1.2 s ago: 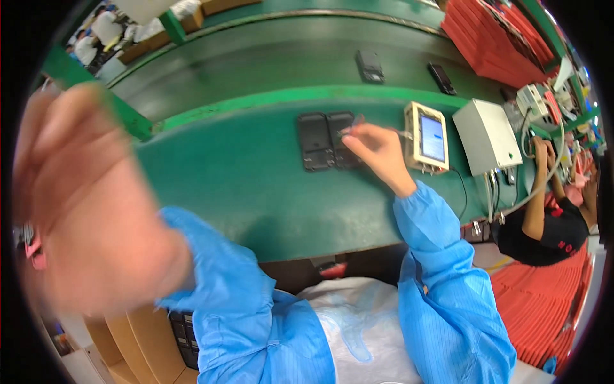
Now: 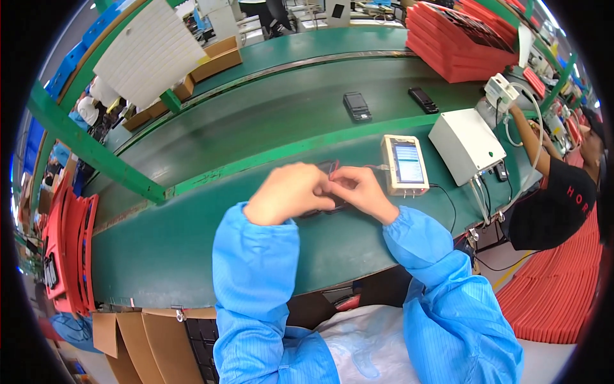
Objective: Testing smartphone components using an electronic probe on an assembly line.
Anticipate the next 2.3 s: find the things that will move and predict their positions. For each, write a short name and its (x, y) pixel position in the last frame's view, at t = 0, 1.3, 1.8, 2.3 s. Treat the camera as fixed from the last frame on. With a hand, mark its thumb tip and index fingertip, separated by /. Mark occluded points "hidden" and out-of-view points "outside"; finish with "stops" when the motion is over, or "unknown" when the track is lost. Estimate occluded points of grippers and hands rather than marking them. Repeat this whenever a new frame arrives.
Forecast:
test probe with thin red and black wires: (332, 175) (346, 163) stops
left hand: (328, 199)/(324, 187) (246, 116)/(244, 99) unknown
right hand: (327, 185)/(327, 181) (346, 159)/(345, 158) (348, 161)/(348, 159) (350, 163)/(351, 161)

